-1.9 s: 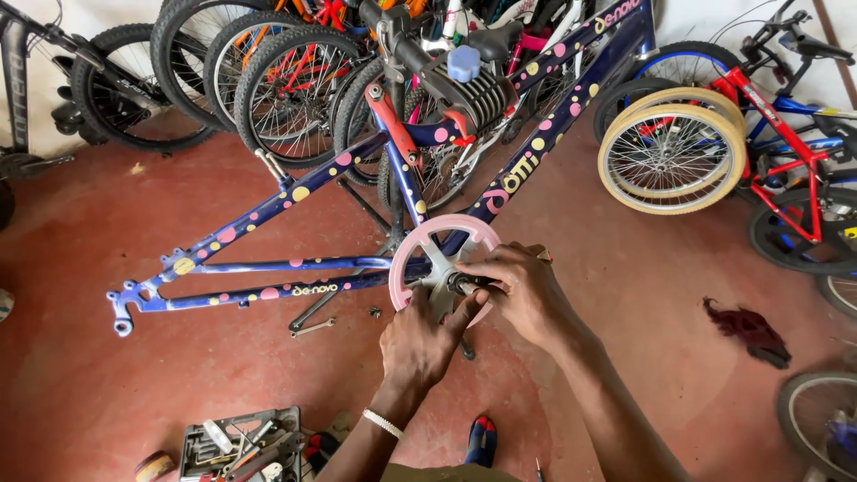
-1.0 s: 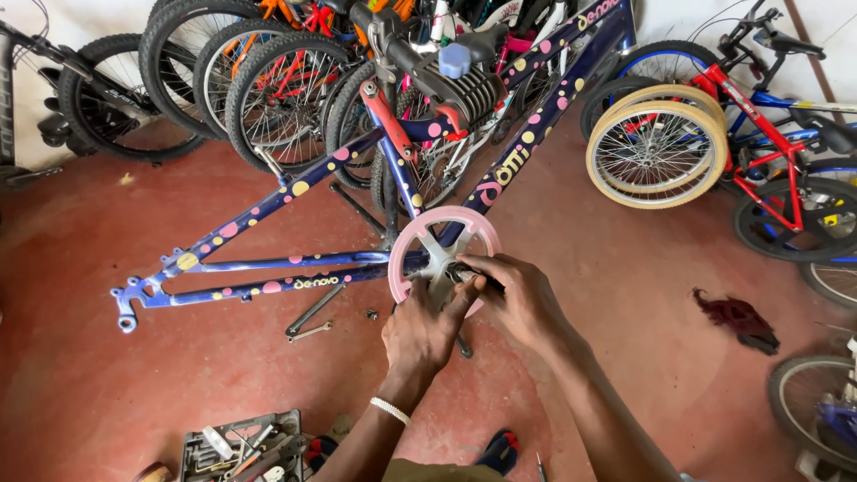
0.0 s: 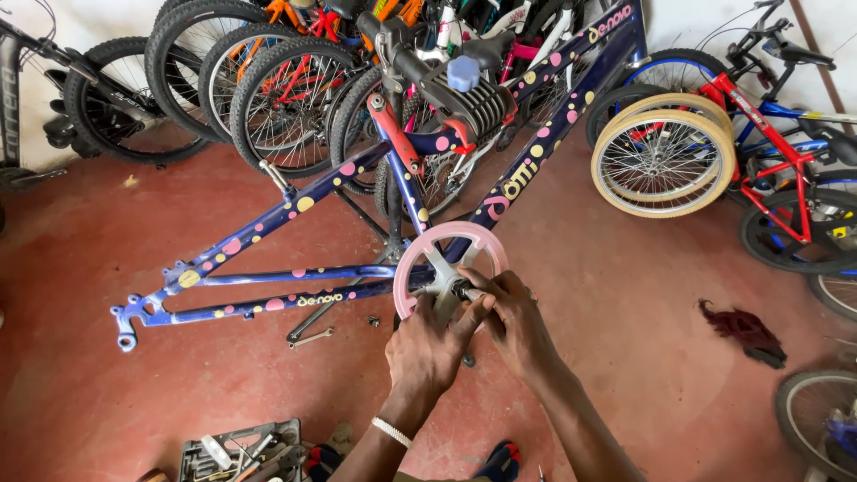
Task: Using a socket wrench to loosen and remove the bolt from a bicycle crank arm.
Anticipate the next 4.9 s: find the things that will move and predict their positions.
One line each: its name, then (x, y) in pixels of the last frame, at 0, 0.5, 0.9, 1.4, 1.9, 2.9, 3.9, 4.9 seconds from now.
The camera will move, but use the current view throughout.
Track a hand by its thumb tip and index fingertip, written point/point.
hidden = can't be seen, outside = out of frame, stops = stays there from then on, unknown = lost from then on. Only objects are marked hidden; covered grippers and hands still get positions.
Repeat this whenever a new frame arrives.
black-handled ratchet socket wrench: (482, 303) (480, 300) (478, 300) (480, 302) (485, 286) (481, 276) (479, 290) (482, 281)
right hand: (476, 307)/(461, 271) (475, 309)/(463, 268) (469, 306)/(470, 277) (467, 314)/(468, 309) (485, 292)/(472, 267) (483, 275)/(456, 265) (479, 299)/(462, 268) (480, 291)/(505, 281)

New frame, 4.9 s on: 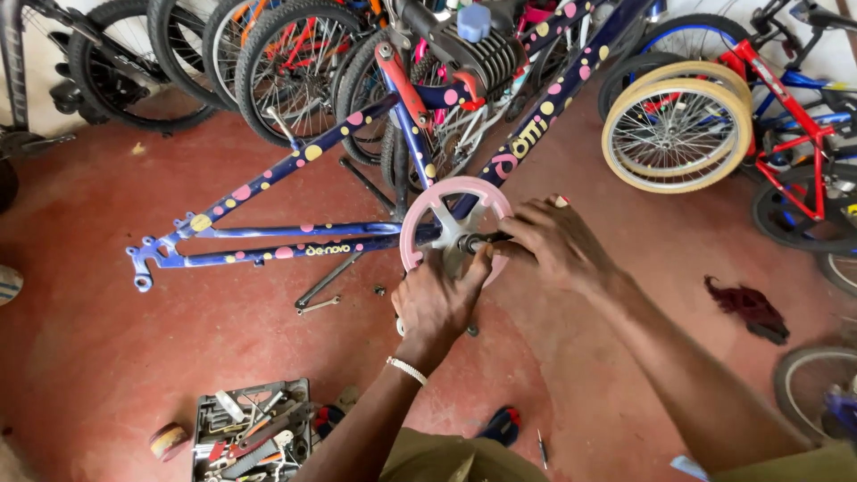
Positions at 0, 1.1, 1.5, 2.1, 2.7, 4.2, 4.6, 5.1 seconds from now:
black-handled ratchet socket wrench: (490, 240) (485, 245) (487, 248) (490, 247) (488, 240) (486, 239) (480, 236) (475, 226)
right hand: (489, 249)/(514, 239) (486, 252)/(496, 250) (489, 249)/(498, 247) (496, 249)/(499, 241) (492, 242)/(498, 234) (490, 246)/(503, 226) (498, 235)/(504, 217) (489, 233)/(485, 207)

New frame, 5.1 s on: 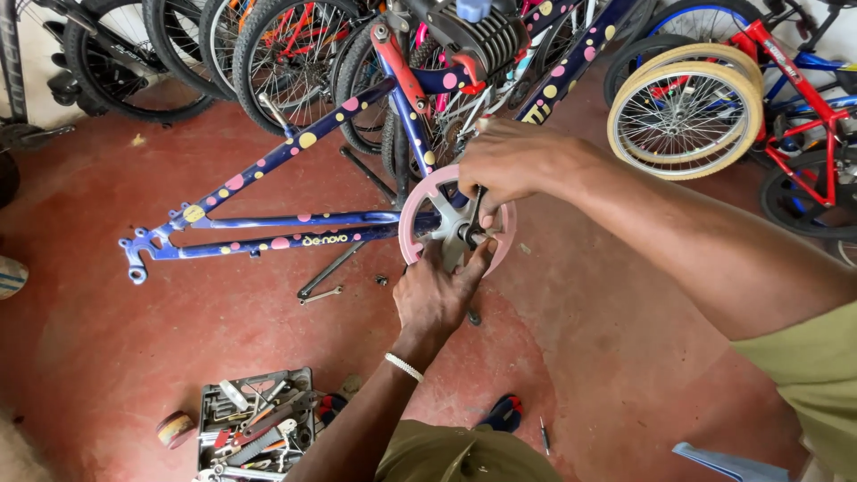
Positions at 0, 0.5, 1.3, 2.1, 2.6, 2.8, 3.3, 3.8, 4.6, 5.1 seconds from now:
black-handled ratchet socket wrench: (477, 217) (477, 221) (493, 256) (508, 243) (494, 215) (504, 228) (483, 259) (485, 261) (485, 215) (490, 216)
right hand: (491, 224)/(487, 198) (485, 227)/(484, 203) (488, 261)/(502, 273) (514, 248)/(512, 246) (494, 220)/(495, 211) (501, 235)/(506, 230) (479, 271)/(471, 296) (481, 273)/(479, 298) (481, 213)/(480, 201) (490, 217)/(499, 203)

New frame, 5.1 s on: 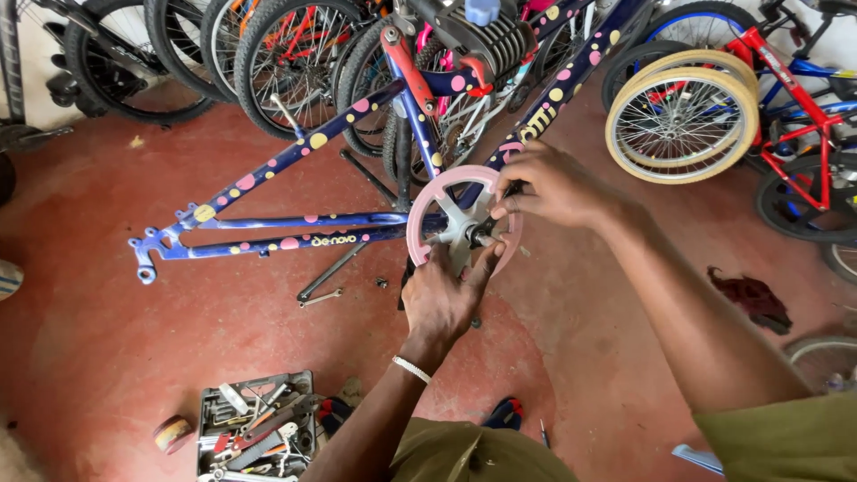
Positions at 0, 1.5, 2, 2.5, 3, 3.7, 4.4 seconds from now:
black-handled ratchet socket wrench: (497, 214) (490, 256) (495, 258) (510, 244) (498, 212) (507, 233) (485, 258)
right hand: (497, 215)/(505, 201) (471, 285)/(467, 307) (493, 265)/(492, 297) (517, 247)/(521, 259) (493, 218)/(500, 203) (501, 235)/(514, 234) (480, 266)/(471, 282)

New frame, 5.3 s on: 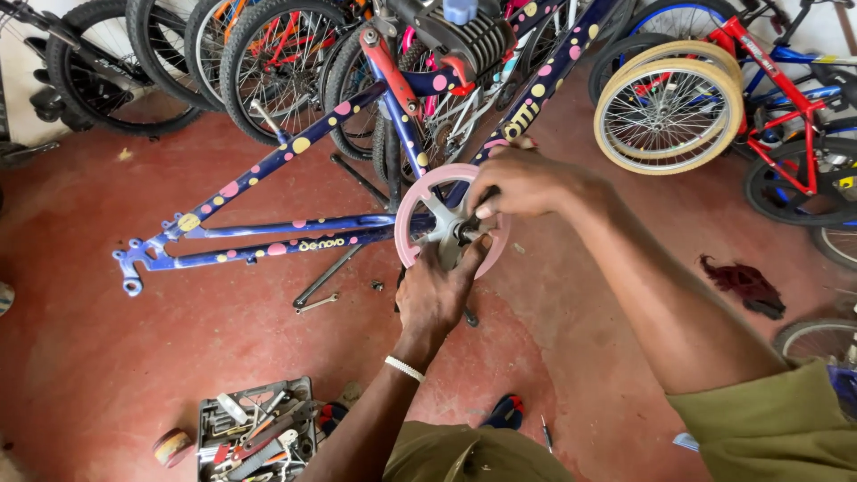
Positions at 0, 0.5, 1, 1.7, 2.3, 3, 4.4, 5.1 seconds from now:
black-handled ratchet socket wrench: (478, 214) (492, 226) (479, 254) (491, 253) (492, 249) (493, 226) stops
right hand: (481, 216)/(473, 217) (491, 235)/(492, 233) (468, 260)/(460, 269) (487, 262)/(479, 253) (483, 257)/(480, 258) (489, 230)/(485, 233) (487, 223)/(483, 227) (491, 221)/(485, 227)

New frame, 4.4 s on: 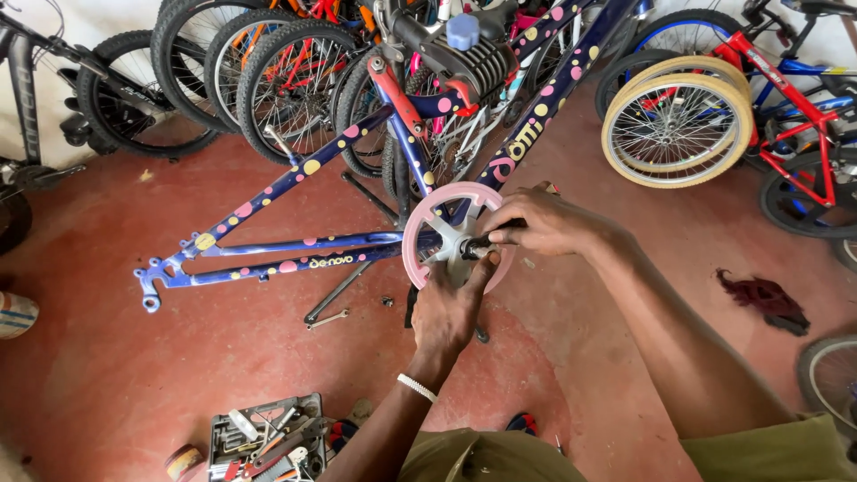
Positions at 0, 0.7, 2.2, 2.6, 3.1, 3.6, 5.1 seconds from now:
black-handled ratchet socket wrench: (494, 234) (495, 240) (504, 241) (483, 236) (486, 264) (505, 255) (497, 248)
right hand: (493, 239)/(489, 242) (496, 237)/(490, 243) (508, 248)/(497, 239) (489, 230)/(486, 234) (483, 288)/(480, 284) (503, 262)/(500, 250) (497, 255)/(497, 255)

